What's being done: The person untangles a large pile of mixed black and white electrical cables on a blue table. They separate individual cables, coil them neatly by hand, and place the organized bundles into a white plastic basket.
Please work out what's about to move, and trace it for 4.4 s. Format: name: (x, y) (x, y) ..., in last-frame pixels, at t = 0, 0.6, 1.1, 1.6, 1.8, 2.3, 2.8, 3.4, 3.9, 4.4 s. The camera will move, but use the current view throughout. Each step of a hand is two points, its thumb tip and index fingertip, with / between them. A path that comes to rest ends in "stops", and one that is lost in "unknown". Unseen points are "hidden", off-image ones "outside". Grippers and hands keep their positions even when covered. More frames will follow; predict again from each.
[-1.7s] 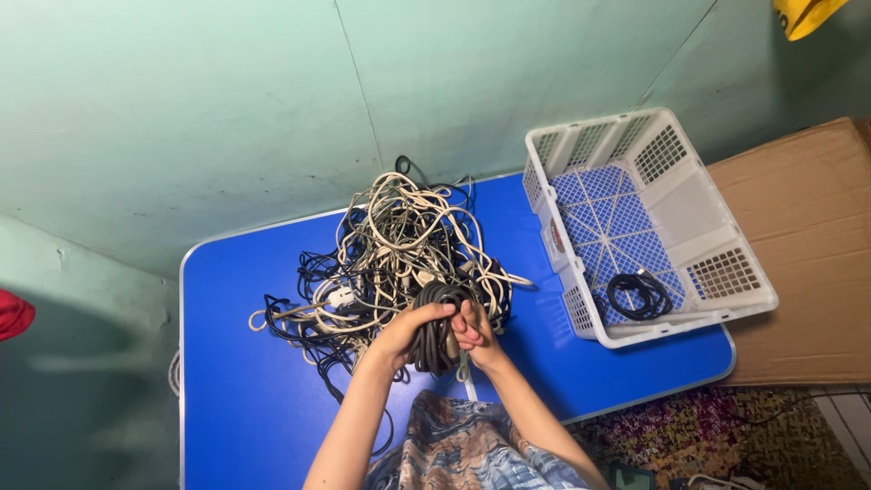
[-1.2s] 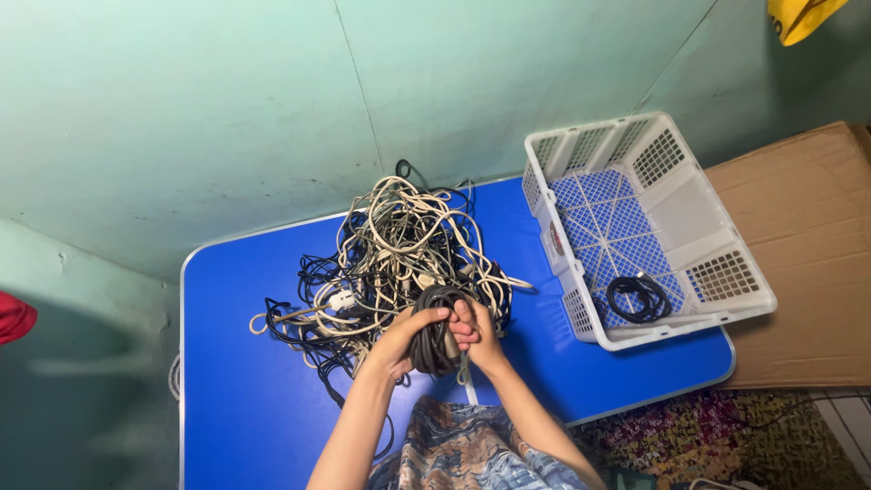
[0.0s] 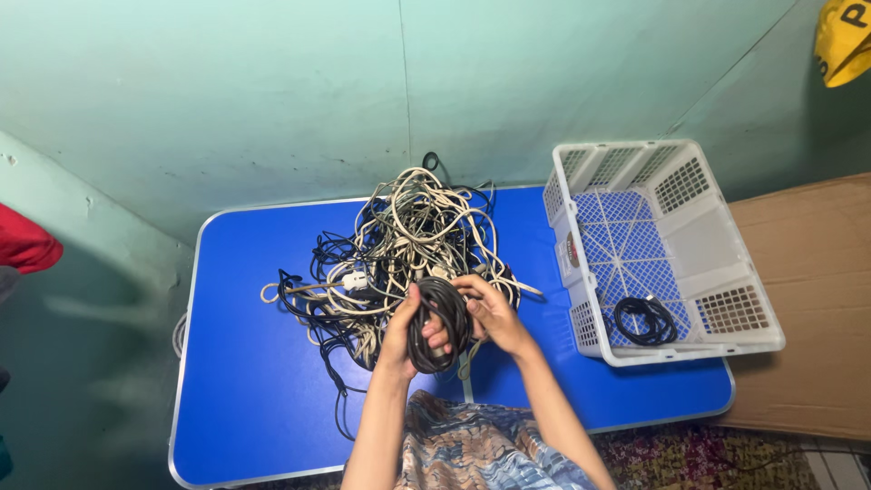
thick dark coiled cable: (438, 324) (360, 272) (459, 312) (457, 327) (449, 321) (457, 322) (443, 328) (454, 320) (458, 320) (453, 327)
left hand: (408, 284)/(434, 305) (306, 254)/(340, 264) (462, 283)/(471, 285) (421, 290)/(456, 313) (390, 293)/(448, 308) (408, 306)/(457, 305) (437, 313)/(449, 304) (456, 305)/(460, 297) (461, 308)/(456, 292) (415, 295)/(429, 311)
right hand: (466, 303)/(452, 288) (513, 335)/(507, 322) (454, 318)/(456, 306) (468, 282)/(456, 283) (486, 303)/(456, 287) (459, 338)/(462, 300) (455, 343)/(461, 307) (468, 328)/(470, 298) (466, 328)/(478, 301) (495, 305)/(472, 286)

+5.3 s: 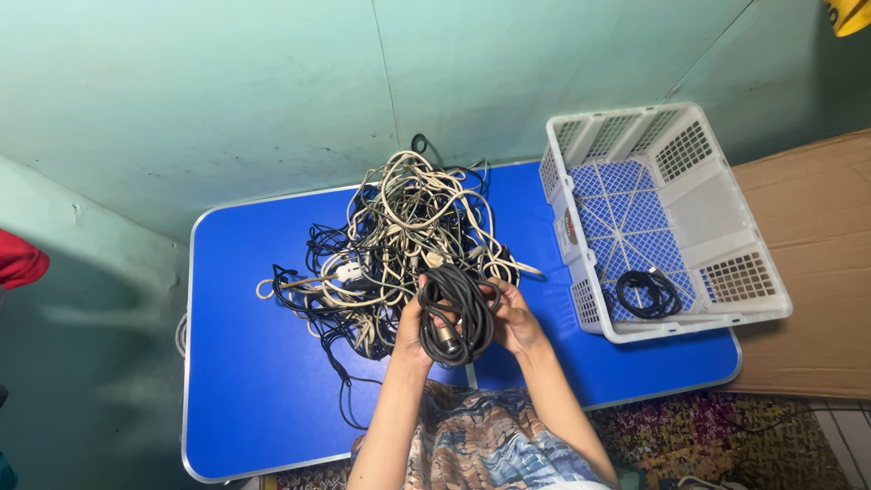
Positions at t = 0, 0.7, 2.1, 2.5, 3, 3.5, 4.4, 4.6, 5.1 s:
thick dark coiled cable: (455, 314) (452, 301) (461, 296) (455, 301) (431, 290) (427, 289) (457, 295) (462, 295) (509, 290)
left hand: (418, 280)/(430, 299) (443, 273)/(446, 273) (466, 309)/(447, 269) (451, 314)/(448, 278) (435, 299)/(421, 272) (438, 289)/(413, 274) (449, 290)/(447, 278) (445, 285)/(451, 281) (491, 285)/(481, 261)
right hand: (500, 309)/(487, 288) (489, 294)/(466, 284) (468, 304)/(471, 288) (467, 314)/(466, 290) (455, 309)/(468, 294) (446, 307)/(456, 310) (449, 306)/(485, 270) (480, 303)/(484, 259) (502, 305)/(525, 272)

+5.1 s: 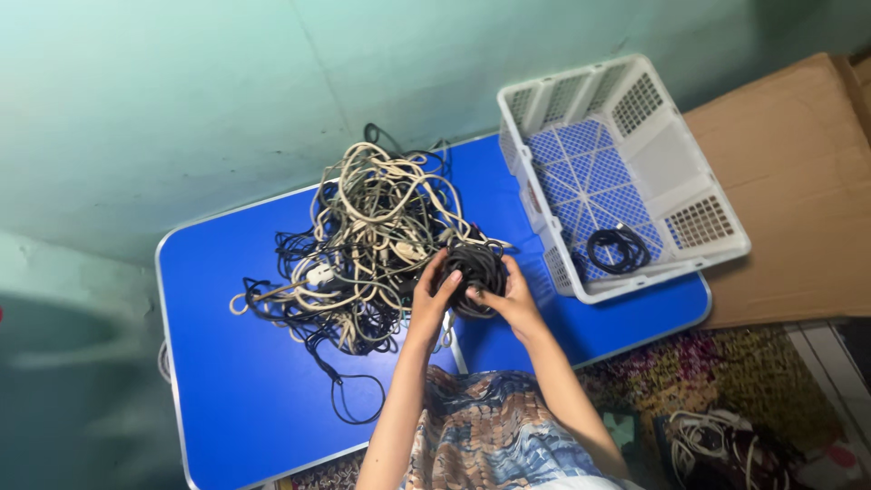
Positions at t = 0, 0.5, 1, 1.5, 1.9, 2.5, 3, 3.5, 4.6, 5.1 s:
thick dark coiled cable: (474, 278) (601, 222) (613, 243) (610, 249) (612, 246) (605, 256) (616, 249) stops
long white cable: (384, 201) (384, 201) (384, 201) (384, 201) (384, 201) (384, 201) (384, 201) (384, 201) (384, 201) (418, 206)
left hand: (456, 275)/(444, 252) (442, 260)/(443, 251) (450, 254)/(451, 247) (462, 251)/(461, 245) (459, 256)/(459, 250) (455, 263)/(455, 257) (430, 284)/(430, 276) (404, 295)/(396, 287) (400, 291)/(401, 283) (438, 271)/(429, 260)
right hand: (471, 293)/(490, 255) (598, 230)/(610, 218) (619, 244)/(624, 227) (617, 262)/(621, 228) (619, 257)/(605, 223) (614, 257)/(590, 235) (628, 249)/(615, 222) (493, 257)/(484, 241) (465, 277)/(477, 268) (469, 252)/(463, 242)

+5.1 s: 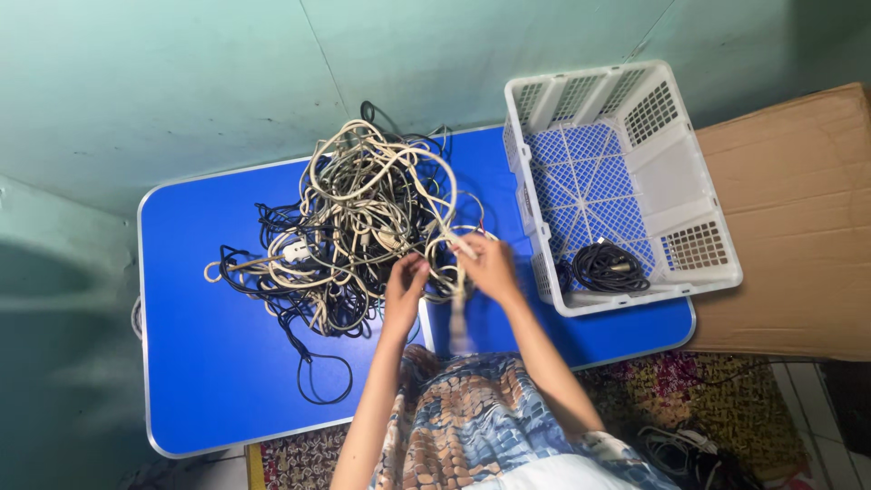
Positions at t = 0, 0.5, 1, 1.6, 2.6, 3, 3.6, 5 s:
long white cable: (415, 197) (315, 228) (155, 285) (416, 240) (442, 294) (437, 248) (421, 186) (318, 242)
left hand: (426, 267)/(418, 254) (318, 247)/(329, 238) (167, 281)/(173, 273) (411, 308)/(408, 291) (432, 227)/(394, 215) (375, 263)/(346, 233) (371, 287)/(349, 265) (100, 360)/(125, 350)
right hand: (458, 252)/(454, 242) (456, 255)/(447, 247) (491, 270)/(487, 256) (416, 201)/(402, 209) (481, 336)/(466, 334) (464, 282)/(445, 219) (417, 181)/(423, 188) (521, 165)/(513, 170)

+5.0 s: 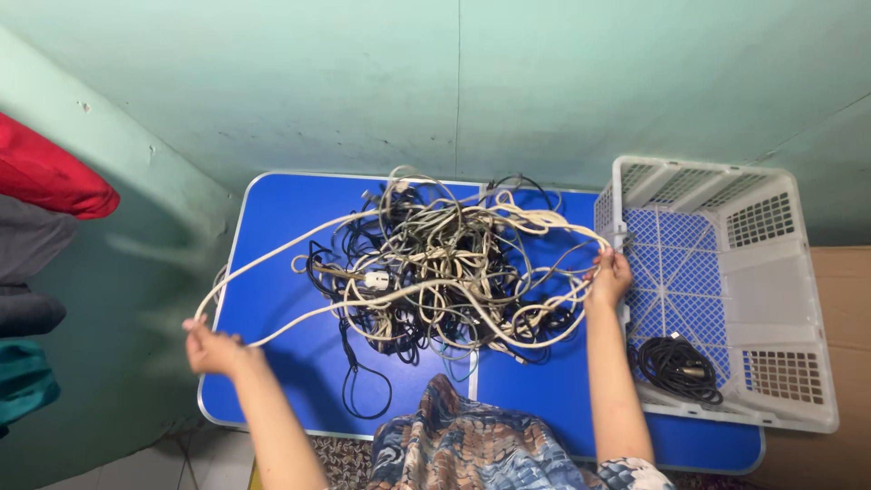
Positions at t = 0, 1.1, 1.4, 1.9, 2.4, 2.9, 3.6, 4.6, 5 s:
long white cable: (408, 279) (400, 339) (400, 339) (400, 339) (400, 339) (400, 339) (400, 339) (368, 324) (432, 362)
thin black cable: (358, 373) (358, 373) (358, 373) (358, 373) (358, 373) (358, 373) (358, 373) (454, 334) (524, 307)
left hand: (185, 319)/(206, 315) (284, 328)/(255, 325) (450, 309)/(424, 244) (397, 282)/(408, 250) (380, 270)/(363, 253) (406, 347)/(369, 320) (449, 314)/(447, 304) (478, 333)/(473, 326) (394, 297)/(381, 277)
right hand: (610, 244)/(600, 247) (451, 274)/(444, 248) (476, 272)/(488, 252) (474, 321)/(484, 285) (536, 308)/(535, 295) (527, 312)/(530, 302) (475, 333)/(471, 321) (454, 300)/(454, 264) (509, 286)/(505, 296)

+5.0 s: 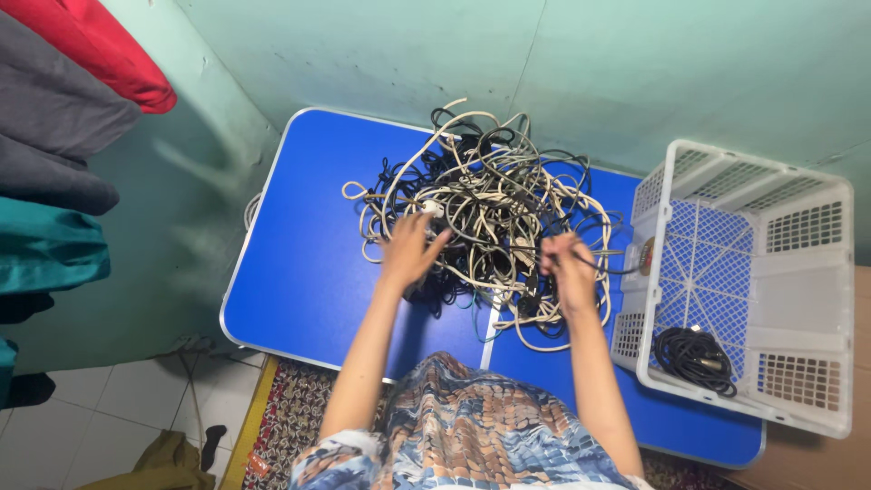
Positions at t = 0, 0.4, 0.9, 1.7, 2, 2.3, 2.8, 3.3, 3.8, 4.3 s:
thin black cable: (578, 259) (665, 267) (666, 257) (492, 253) (455, 269) (458, 255) (487, 265) (582, 187) (528, 247) (534, 251)
left hand: (442, 235)/(430, 215) (406, 274)/(402, 245) (459, 280)/(459, 265) (415, 273)/(415, 276) (448, 309)/(439, 302) (438, 287)/(424, 269) (499, 293)/(494, 284) (427, 283)/(427, 291) (500, 260)/(498, 252) (464, 272)/(456, 292)
right hand: (561, 241)/(553, 251) (740, 275)/(693, 299) (696, 262)/(672, 261) (553, 266)/(557, 251) (480, 266)/(464, 243) (491, 242)/(492, 241) (474, 248)/(476, 243) (618, 194)/(601, 199) (552, 244)/(544, 244) (565, 235)/(577, 236)

